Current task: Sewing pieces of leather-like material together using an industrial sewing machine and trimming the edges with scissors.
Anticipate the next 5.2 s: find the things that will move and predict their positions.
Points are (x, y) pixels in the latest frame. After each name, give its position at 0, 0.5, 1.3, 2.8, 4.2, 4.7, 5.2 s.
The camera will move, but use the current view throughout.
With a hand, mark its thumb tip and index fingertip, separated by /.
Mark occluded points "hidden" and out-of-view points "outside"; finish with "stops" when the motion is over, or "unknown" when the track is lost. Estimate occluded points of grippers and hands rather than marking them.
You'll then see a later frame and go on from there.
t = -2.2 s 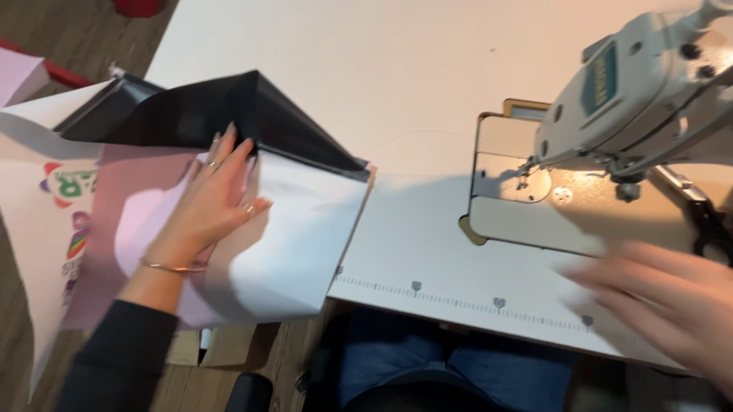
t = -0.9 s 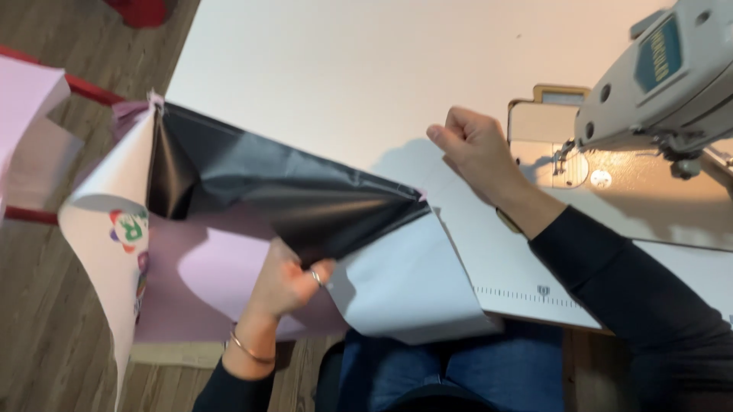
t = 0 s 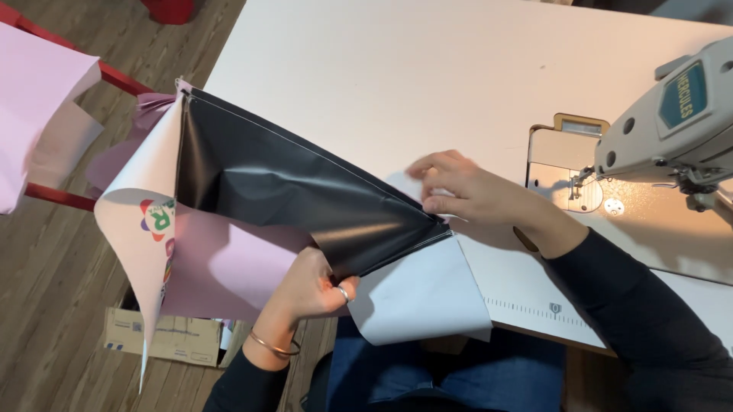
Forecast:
pink and black leather-like bag piece: (263, 223) (267, 223) (267, 228) (298, 228) (328, 258) (332, 260) (343, 263)
white panel with metal eyelets: (418, 292) (425, 290) (410, 281) (431, 275) (441, 114) (442, 81) (468, 114)
black-handled scissors: (724, 208) (724, 208) (724, 208) (724, 208) hidden hidden (627, 335)
left hand: (357, 282)/(334, 296) (362, 283)/(347, 287) (344, 267)/(348, 264) (381, 209)/(359, 236) (384, 131)/(341, 123) (384, 91)/(372, 97) (422, 158)/(408, 154)
right hand: (420, 205)/(431, 209) (424, 172)/(438, 197) (496, 184)/(497, 214) (502, 298)/(488, 292) unknown

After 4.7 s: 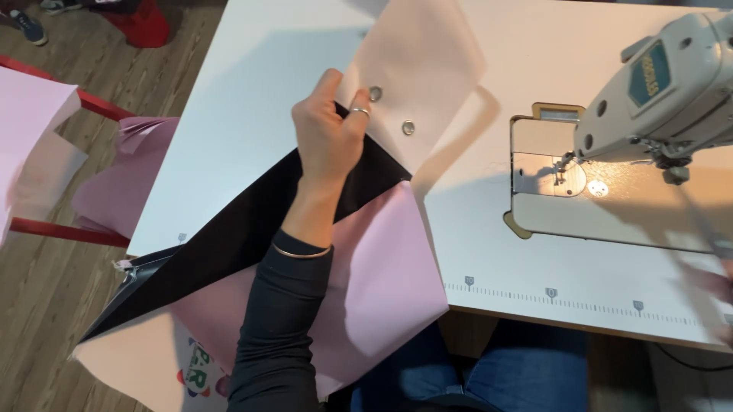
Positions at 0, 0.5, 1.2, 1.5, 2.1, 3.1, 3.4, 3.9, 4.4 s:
white panel with metal eyelets: (415, 80) (446, 109) (401, 99) (404, 98) (383, 98) (385, 102) stops
black-handled scissors: hidden (626, 309) (482, 226) (477, 218) (480, 214) (474, 211) (472, 208) (464, 206) (480, 209)
left hand: (360, 96)/(348, 103) (406, 157)/(392, 155) (379, 142)/(378, 144) (380, 140)/(381, 139) (368, 129)/(372, 127) (369, 132)/(374, 131) (370, 132)/(374, 134) (377, 133)/(378, 135) (371, 129)/(374, 123)

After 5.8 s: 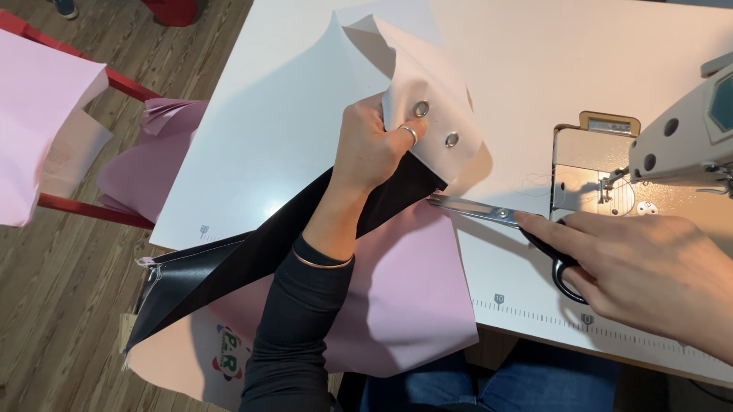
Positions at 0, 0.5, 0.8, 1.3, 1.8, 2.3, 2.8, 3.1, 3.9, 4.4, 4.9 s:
pink and black leather-like bag piece: (357, 263) (356, 262) (355, 260) (354, 259) (354, 266) (358, 261) (353, 271) (350, 269) (340, 267) (342, 268) (348, 268)
white panel with metal eyelets: (433, 105) (433, 106) (435, 106) (431, 105) (429, 100) (398, 84) (407, 106) (401, 98) (399, 99) (402, 100) (418, 99)
black-handled scissors: (518, 220) (518, 214) (517, 209) (524, 216) (506, 221) (539, 249) (519, 232) (518, 222) (492, 210) (487, 204) (482, 200)
left hand: (414, 125)/(416, 120) (415, 128)/(417, 122) (415, 130)/(418, 122) (413, 127)/(416, 120) (409, 126)/(412, 118) (385, 130)/(380, 109) (365, 132)/(360, 92) (358, 128)/(355, 87) (356, 128)/(355, 86) (362, 131)/(360, 90) (357, 137)/(357, 66)
right hand: (580, 261)/(533, 209) (604, 244)/(533, 205) (584, 236)/(529, 195) (604, 236)/(535, 208) (565, 262)/(513, 213) (565, 298)/(543, 239) (558, 283)/(503, 218) (553, 275)/(502, 207) (517, 257)/(477, 196) (511, 256)/(479, 194) (504, 247)/(476, 188)

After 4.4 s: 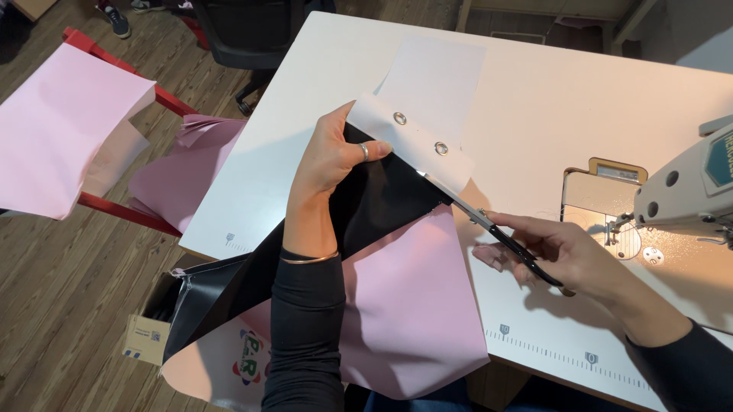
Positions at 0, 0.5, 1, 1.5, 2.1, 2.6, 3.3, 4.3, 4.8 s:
pink and black leather-like bag piece: (353, 275) (362, 275) (361, 274) (357, 277) (350, 282) (350, 283) (356, 283) (384, 283) (407, 279)
white panel with metal eyelets: (421, 128) (436, 128) (432, 128) (434, 129) (434, 130) (440, 134) (463, 143) (474, 134) (499, 168)
black-handled scissors: (493, 229) (488, 225) (493, 229) (466, 215) (459, 202) (453, 196) (456, 203) hidden hidden
left hand: (383, 152)/(385, 116) (379, 156)/(385, 95) (386, 153)/(397, 113) (390, 156)/(400, 116) (388, 159)/(394, 115) (394, 170)/(407, 127) (408, 187)/(426, 127) (426, 157)/(452, 127) (506, 108)/(498, 109)
right hand: (512, 278)/(485, 219) (506, 270)/(483, 214) (521, 266)/(498, 216) (486, 261)/(469, 205) (484, 250)/(468, 196) (481, 241)/(455, 188) (479, 250)/(458, 193) unknown

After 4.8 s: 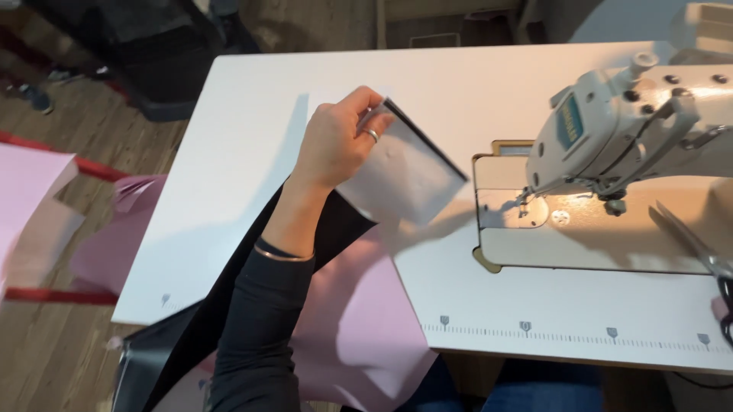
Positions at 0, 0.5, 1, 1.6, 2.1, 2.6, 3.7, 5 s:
white panel with metal eyelets: (401, 172) (429, 194) (448, 202) (457, 216) (454, 216) (453, 219) (464, 247) (481, 261)
black-handled scissors: hidden (700, 344) (549, 269) (585, 248) (587, 257) (577, 276) (555, 289) (551, 285)
left hand: (390, 117)/(384, 119) (434, 108)/(429, 107) (438, 121)/(435, 127) (443, 168)/(447, 155) (439, 172)/(448, 159) (435, 166)/(447, 161) (473, 158)/(453, 179) (502, 181)/(478, 194)

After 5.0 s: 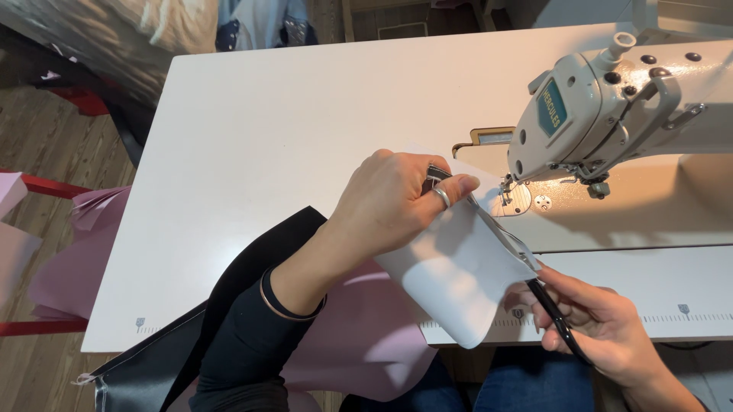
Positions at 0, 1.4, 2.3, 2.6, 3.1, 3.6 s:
white panel with metal eyelets: (458, 265) (481, 288) (478, 285) (478, 289) (472, 274) (440, 214)
black-handled scissors: (530, 277) (531, 270) (528, 262) (525, 262) (540, 267) (688, 248)
left hand: (472, 184)/(451, 196) (472, 190)/(484, 202) (467, 201)/(479, 207) (465, 203)/(475, 208) (456, 190)/(472, 190) (427, 123)/(435, 134)
right hand: (551, 338)/(540, 273) (547, 344)/(537, 273) (534, 341)/(534, 268) (532, 336)/(531, 266) (567, 331)/(552, 266) (716, 292)/(704, 264)

